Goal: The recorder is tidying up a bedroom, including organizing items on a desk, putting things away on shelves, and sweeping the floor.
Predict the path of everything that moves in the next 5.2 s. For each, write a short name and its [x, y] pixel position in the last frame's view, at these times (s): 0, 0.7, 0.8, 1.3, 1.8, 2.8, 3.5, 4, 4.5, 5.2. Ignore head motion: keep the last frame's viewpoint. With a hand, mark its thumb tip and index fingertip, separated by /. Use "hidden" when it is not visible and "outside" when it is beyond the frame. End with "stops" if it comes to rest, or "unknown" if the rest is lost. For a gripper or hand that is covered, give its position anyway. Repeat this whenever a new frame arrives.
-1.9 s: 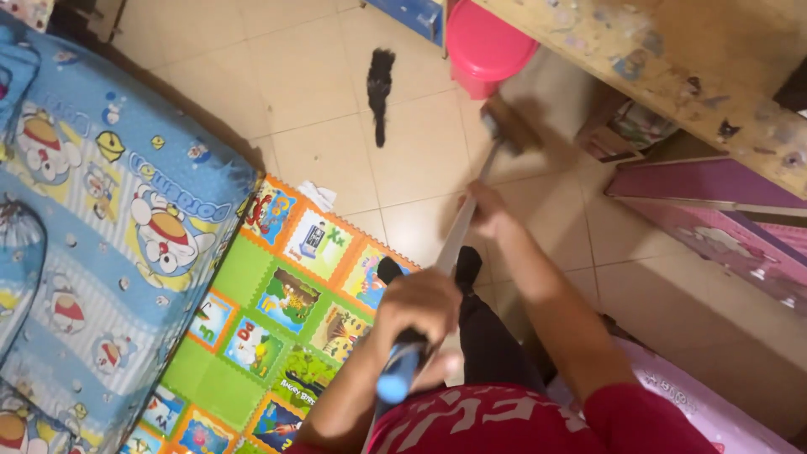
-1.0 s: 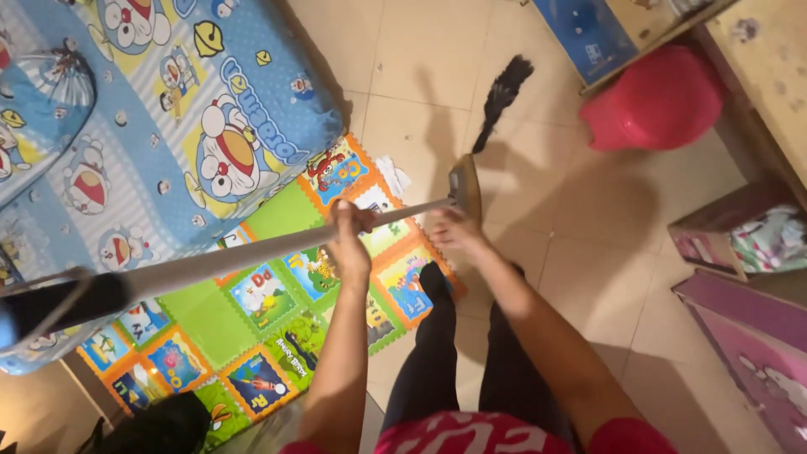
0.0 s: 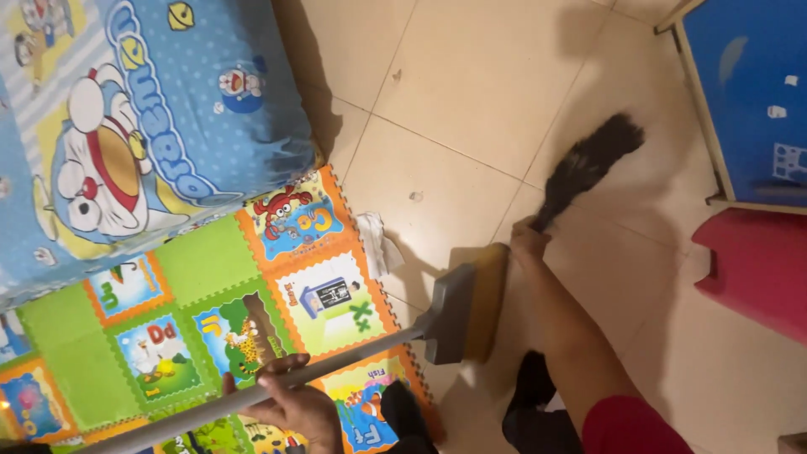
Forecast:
grey broom with blue handle tip: [252, 396] outside outside hidden hidden hidden hidden hidden hidden hidden
black feather duster: [580, 170] [562, 302] [624, 321] hidden hidden hidden hidden hidden hidden hidden
left hand: [264, 376]/[228, 377] outside outside unknown
right hand: [519, 230]/[519, 227] [566, 365]/[562, 353] [619, 391]/[619, 371] unknown

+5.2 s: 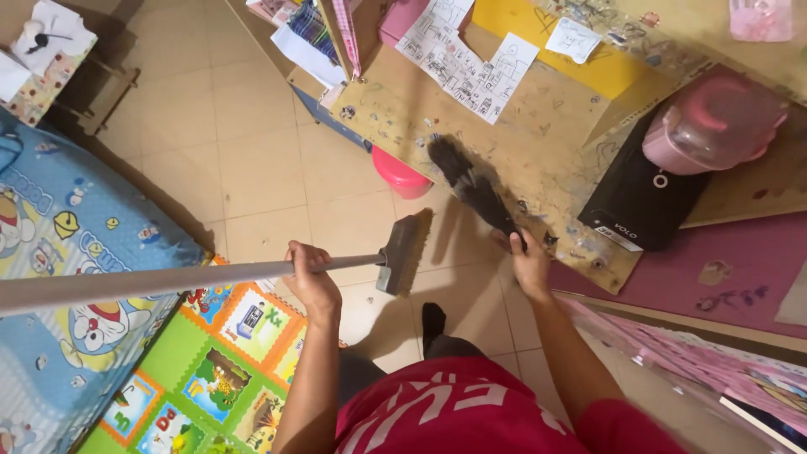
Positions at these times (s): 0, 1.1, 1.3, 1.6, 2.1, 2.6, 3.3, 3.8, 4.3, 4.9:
grey broom with blue handle tip: [277, 269] [304, 267] [306, 267] [311, 269] [317, 274] [322, 272] [301, 280] [270, 311] [258, 318] [389, 380]
black feather duster: [474, 189] [509, 221] [589, 204] [577, 184] [595, 172] [518, 267] [516, 186] [535, 233] stops
left hand: [294, 243]/[307, 253] [327, 245]/[331, 252] [324, 243]/[337, 258] [333, 245]/[345, 261] [346, 251]/[355, 271] [344, 248]/[352, 259] [320, 257]/[333, 276] [292, 288]/[309, 298] [291, 344]/[283, 319] [211, 395]/[214, 362]
right hand: [515, 232]/[522, 225] [532, 275]/[537, 265] [554, 258]/[569, 251] [539, 226]/[557, 221] [572, 207]/[590, 194] [527, 332]/[532, 310] [520, 247]/[530, 229] [359, 273]/[361, 237] [266, 338]/[258, 311] [444, 363]/[436, 348]

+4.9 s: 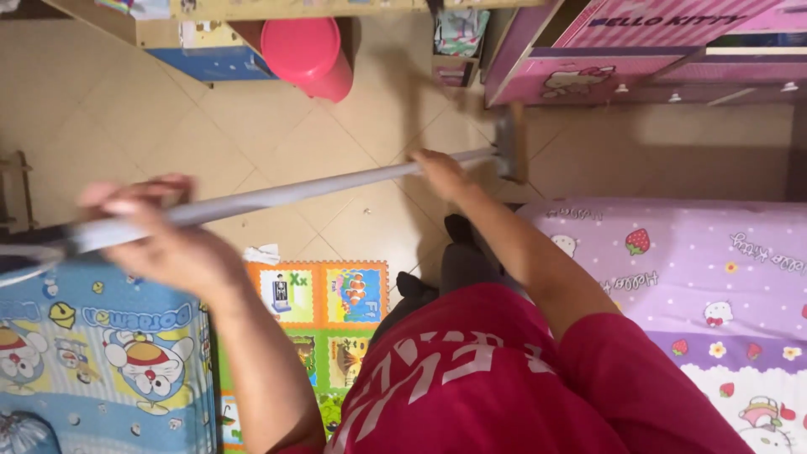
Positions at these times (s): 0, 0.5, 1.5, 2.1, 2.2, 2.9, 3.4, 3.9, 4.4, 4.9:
grey broom with blue handle tip: [359, 178] [478, 169] [320, 231] [321, 200] [309, 181] [373, 116] [338, 159] [374, 209] [358, 180] [287, 200]
left hand: [125, 203]/[118, 185] [438, 148]/[443, 153] [209, 316]/[225, 321] [267, 227]/[274, 240] [261, 205]/[267, 224] [348, 125]/[354, 129] [308, 164]/[334, 183] [348, 317]/[364, 300] [270, 129]/[287, 153] [246, 172]/[273, 214]
right hand: [425, 168]/[409, 159] [496, 172]/[494, 159] [350, 210]/[338, 208] [347, 189]/[340, 197] [340, 176]/[331, 184] [392, 106]/[382, 115] [364, 169]/[353, 176] [410, 219]/[403, 218] [395, 196]/[389, 197] [328, 217]/[319, 220]

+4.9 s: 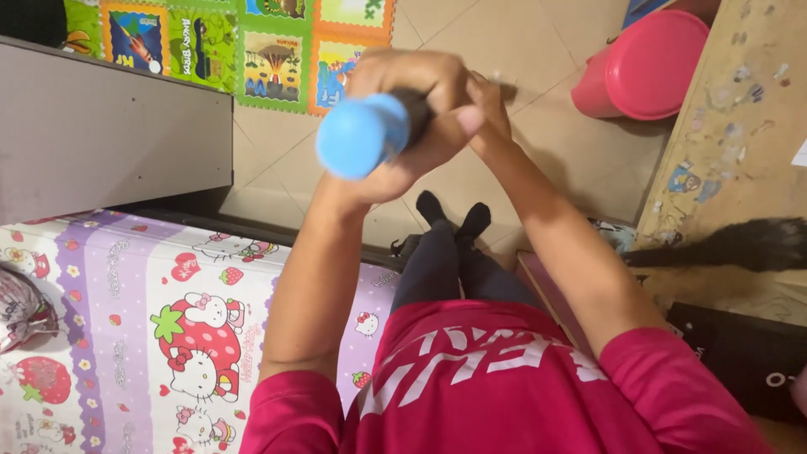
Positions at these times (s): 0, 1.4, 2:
grey broom with blue handle tip: [448, 98] outside outside
left hand: [479, 114]/[417, 136] outside outside
right hand: [427, 118]/[425, 106] [332, 32]/[322, 14] outside

